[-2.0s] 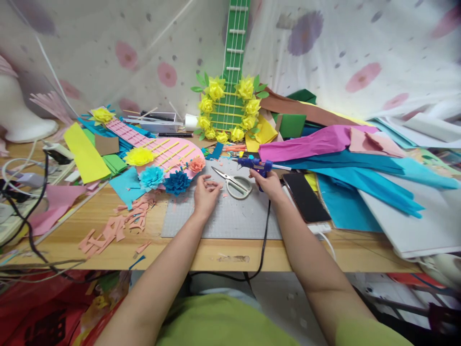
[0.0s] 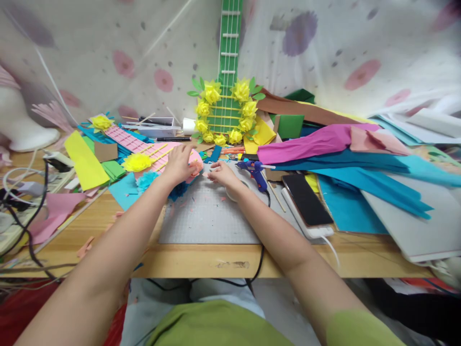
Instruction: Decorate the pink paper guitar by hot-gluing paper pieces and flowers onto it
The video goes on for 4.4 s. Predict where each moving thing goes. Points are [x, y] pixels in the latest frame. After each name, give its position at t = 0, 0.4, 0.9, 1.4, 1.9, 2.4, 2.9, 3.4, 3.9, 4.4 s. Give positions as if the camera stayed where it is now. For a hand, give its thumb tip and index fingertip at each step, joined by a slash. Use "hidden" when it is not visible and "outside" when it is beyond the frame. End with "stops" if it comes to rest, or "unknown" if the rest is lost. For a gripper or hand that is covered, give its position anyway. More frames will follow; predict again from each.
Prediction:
left hand: [195, 167]/[197, 148] [200, 169]/[204, 152] [199, 167]/[198, 149] [198, 167]/[197, 150] [198, 167]/[197, 150] [198, 167]/[197, 151] [198, 166]/[197, 150] [180, 155]/[180, 143] [164, 163]/[161, 165] [176, 169]/[167, 165]
right hand: [206, 175]/[212, 168] [213, 175]/[215, 168] [202, 173]/[209, 167] [204, 173]/[208, 167] [202, 172]/[206, 166] [203, 173]/[204, 165] [199, 173]/[201, 164] [220, 169]/[223, 162] [242, 183]/[241, 186] [256, 181]/[268, 181]

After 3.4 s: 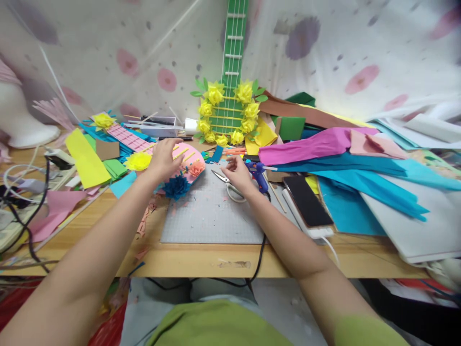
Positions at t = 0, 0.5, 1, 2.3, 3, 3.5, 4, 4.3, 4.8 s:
blue hot glue gun: [257, 171] [257, 171] [255, 170] [247, 178] [244, 179] [243, 178] [245, 177] [257, 169] [255, 167]
tiny pink paper piece: hidden hidden hidden [218, 183] [218, 183] [218, 183] [220, 184] [219, 183] [182, 164]
left hand: [183, 155]/[183, 143] [167, 162]/[163, 164] [179, 169]/[170, 164] [220, 182]/[216, 186] [220, 182]/[216, 187] [221, 184]/[217, 187] [222, 185]/[219, 188] [221, 184]/[218, 186] [192, 163]/[182, 162]
right hand: [223, 169]/[226, 162] [244, 183]/[243, 186] [257, 182]/[270, 182] [242, 184]/[245, 185] [240, 186]/[240, 183] [239, 186]/[239, 182] [240, 184]/[240, 180] [250, 173]/[253, 173] [257, 169]/[272, 157]

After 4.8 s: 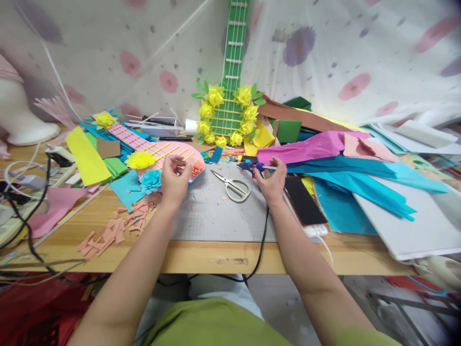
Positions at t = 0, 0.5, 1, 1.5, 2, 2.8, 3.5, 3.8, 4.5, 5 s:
tiny pink paper piece: [183, 162] [172, 167] [181, 168] [189, 169] hidden hidden hidden hidden hidden hidden
left hand: [192, 162]/[183, 161] [177, 171]/[166, 163] [180, 171]/[174, 163] [186, 169]/[182, 162] [191, 171]/[186, 165] [193, 171]/[190, 167] [187, 163]/[188, 164] [188, 165]/[188, 163] unknown
right hand: [256, 169]/[270, 158] [193, 176]/[194, 161] [191, 168]/[197, 154] [192, 168]/[201, 155] [192, 168]/[201, 155] [194, 168]/[201, 155] [194, 175]/[196, 157] [194, 174]/[194, 157] [200, 174]/[197, 158] [228, 179]/[224, 179]

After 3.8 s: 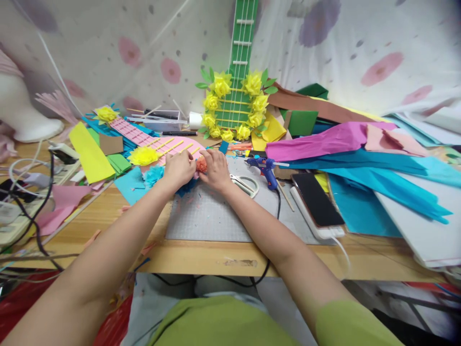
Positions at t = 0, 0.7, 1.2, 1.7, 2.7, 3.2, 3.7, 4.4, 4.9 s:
blue hot glue gun: [264, 166] [264, 166] [264, 166] [264, 166] [264, 166] [264, 166] [264, 166] [268, 160] [247, 177]
tiny pink paper piece: hidden hidden hidden hidden [235, 179] [223, 181] [218, 181] stops
right hand: [199, 171]/[198, 152] [205, 171]/[201, 154] [235, 175]/[231, 175] [257, 190]/[259, 190] [238, 187]/[238, 176] [233, 181]/[233, 176] [259, 182]/[265, 187] [259, 168]/[258, 169] [242, 185]/[240, 181]

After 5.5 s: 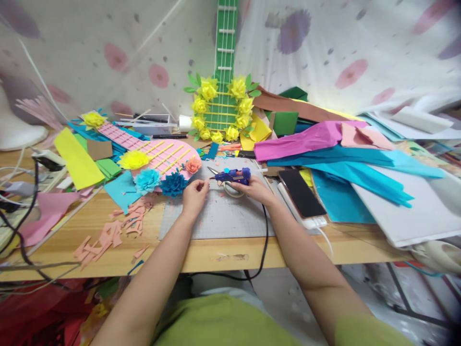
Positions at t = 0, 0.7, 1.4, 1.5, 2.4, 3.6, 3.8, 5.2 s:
blue hot glue gun: [236, 176] [242, 170] [251, 163] stops
tiny pink paper piece: [209, 181] [212, 181] [197, 171] [194, 170] hidden [187, 166] stops
left hand: [210, 179]/[209, 188] [212, 183]/[213, 185] [201, 172]/[200, 171] [198, 171]/[197, 170] unknown
right hand: [230, 184]/[229, 181] [235, 176]/[238, 184] [244, 169]/[253, 163] [245, 168]/[256, 161] [185, 168]/[184, 167] [192, 168]/[190, 168] stops

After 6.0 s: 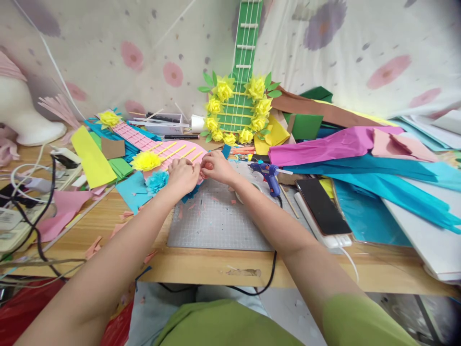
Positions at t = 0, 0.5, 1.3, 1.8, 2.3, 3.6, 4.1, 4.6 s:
blue hot glue gun: [267, 172] [267, 172] [267, 172] [267, 172] [267, 173] [250, 183] stops
left hand: [196, 164]/[193, 166] [195, 167]/[195, 169] [187, 153]/[190, 153] [233, 195]/[233, 185] [227, 187]/[231, 188] [221, 183]/[220, 187] stops
right hand: [201, 169]/[202, 171] [201, 170]/[201, 171] [227, 172]/[224, 171] [251, 189]/[250, 191] [265, 185]/[272, 180] [244, 190]/[243, 185] stops

